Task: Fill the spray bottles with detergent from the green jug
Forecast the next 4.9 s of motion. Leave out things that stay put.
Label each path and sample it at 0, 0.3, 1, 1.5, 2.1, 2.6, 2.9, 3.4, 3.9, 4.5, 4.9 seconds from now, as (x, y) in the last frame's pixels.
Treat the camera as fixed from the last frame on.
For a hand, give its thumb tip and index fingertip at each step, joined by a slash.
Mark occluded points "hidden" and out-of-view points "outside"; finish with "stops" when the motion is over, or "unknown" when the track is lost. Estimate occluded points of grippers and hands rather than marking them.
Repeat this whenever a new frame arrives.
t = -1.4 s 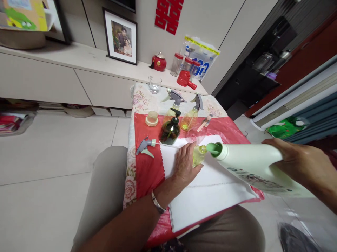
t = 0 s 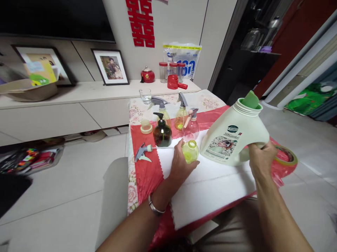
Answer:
yellow translucent bottle: (190, 151) (191, 152) (187, 157) (187, 157) (187, 157) (187, 157) (189, 152) (190, 162) (192, 166) (190, 167) (189, 167)
grey spray head with green trigger: (143, 152) (143, 152) (145, 151) (144, 150) (156, 161) (208, 153) (255, 150) (284, 150) (254, 151) (198, 154) (196, 152)
left hand: (196, 162)/(183, 139) (191, 164)/(182, 140) (146, 156)/(147, 148) (143, 153)/(141, 146) (155, 164)/(158, 152) (180, 159)/(176, 142) (195, 165)/(180, 138) (194, 175)/(188, 149) (196, 180)/(189, 152) (196, 178)/(192, 158) (195, 177)/(191, 155)

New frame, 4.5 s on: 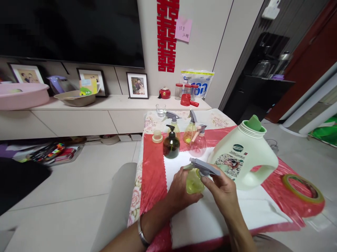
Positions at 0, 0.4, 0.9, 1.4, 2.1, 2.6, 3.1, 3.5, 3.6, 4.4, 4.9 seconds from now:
left hand: (199, 195)/(197, 172) (199, 194)/(196, 169) (195, 186)/(197, 166) (197, 172)/(196, 167) (196, 171)/(197, 167) (197, 172)/(198, 166) (197, 172)/(197, 165) (196, 171)/(197, 164) (197, 174)/(198, 164) (200, 181)/(199, 165) (199, 181)/(197, 164)

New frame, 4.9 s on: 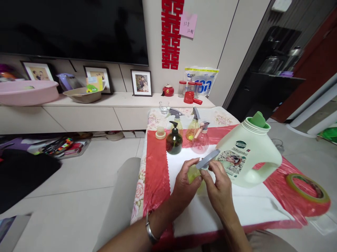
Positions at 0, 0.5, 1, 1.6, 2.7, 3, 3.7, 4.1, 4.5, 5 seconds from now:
grey spray head with green trigger: (207, 160) (207, 161) (207, 161) (206, 161) (206, 162) (204, 162) (202, 163) stops
left hand: (201, 176)/(199, 160) (202, 175)/(200, 162) (206, 174)/(202, 162) (203, 168)/(206, 162) (203, 171)/(207, 164) (206, 171)/(199, 160) (209, 171)/(206, 163) (204, 169)/(203, 163) (202, 167)/(200, 161) (200, 168)/(199, 160)
right hand: (203, 169)/(202, 165) (202, 172)/(204, 164) (200, 171)/(206, 166) (202, 174)/(206, 166) (198, 175)/(202, 166) (198, 175)/(200, 166) (198, 175)/(203, 162) (198, 175)/(203, 161) (203, 172)/(201, 162) (202, 174)/(205, 167)

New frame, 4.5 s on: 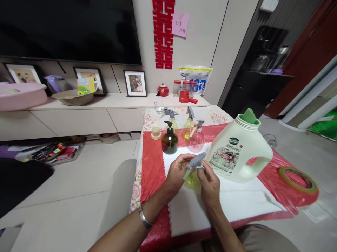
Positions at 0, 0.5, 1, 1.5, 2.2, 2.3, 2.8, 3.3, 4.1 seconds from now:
yellow translucent bottle: (193, 179) (192, 179) (192, 179) (191, 179) (191, 179) (191, 179) (193, 175) (197, 172) (223, 187)
grey spray head with green trigger: (196, 161) (196, 160) (196, 158) (197, 159) (197, 158) (197, 158) (197, 156) (211, 152) (275, 186)
left hand: (198, 165)/(196, 159) (196, 167)/(195, 159) (194, 163)/(197, 157) (195, 166)/(196, 160) (193, 164)/(197, 162) (193, 165)/(196, 162) (188, 161)/(195, 159) (187, 161)/(194, 157) (195, 176)/(203, 168)
right hand: (198, 170)/(197, 160) (198, 172)/(201, 165) (198, 171)/(200, 163) (197, 171)/(198, 162) (197, 171)/(198, 163) (197, 171)/(199, 163) (187, 180)/(199, 163) (191, 178)/(208, 157) (219, 201)/(238, 178)

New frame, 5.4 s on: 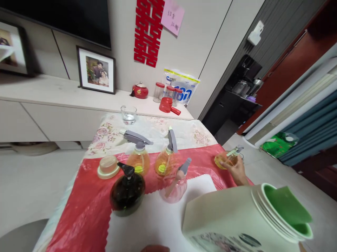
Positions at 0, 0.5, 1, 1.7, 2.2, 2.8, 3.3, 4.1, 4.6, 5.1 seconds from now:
grey spray head with green trigger: (237, 151) (231, 147) stops
pink translucent bottle: (174, 186) (174, 186) (174, 186) (168, 201) outside outside outside outside outside (159, 245)
grey spray head with pink trigger: (183, 170) (183, 170) (183, 170) (182, 176) outside outside hidden (181, 193) (165, 182) (165, 182)
right hand: (226, 157)/(226, 154) (234, 156)/(233, 152) unknown

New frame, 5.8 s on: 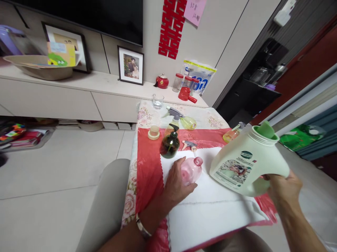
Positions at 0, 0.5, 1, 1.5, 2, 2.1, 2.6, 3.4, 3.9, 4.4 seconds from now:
pale green detergent jug: (246, 164) (276, 190) (264, 186) (250, 182) (250, 182) (250, 181) (252, 181) stops
right hand: (267, 166)/(270, 167) (306, 186)/(296, 174) (291, 183)/(279, 169) (277, 183)/(264, 166) (276, 181)/(263, 164) (277, 182)/(264, 164) (279, 179)/(267, 163) (282, 176)/(272, 161) (281, 173)/(271, 163) (283, 172)/(273, 162)

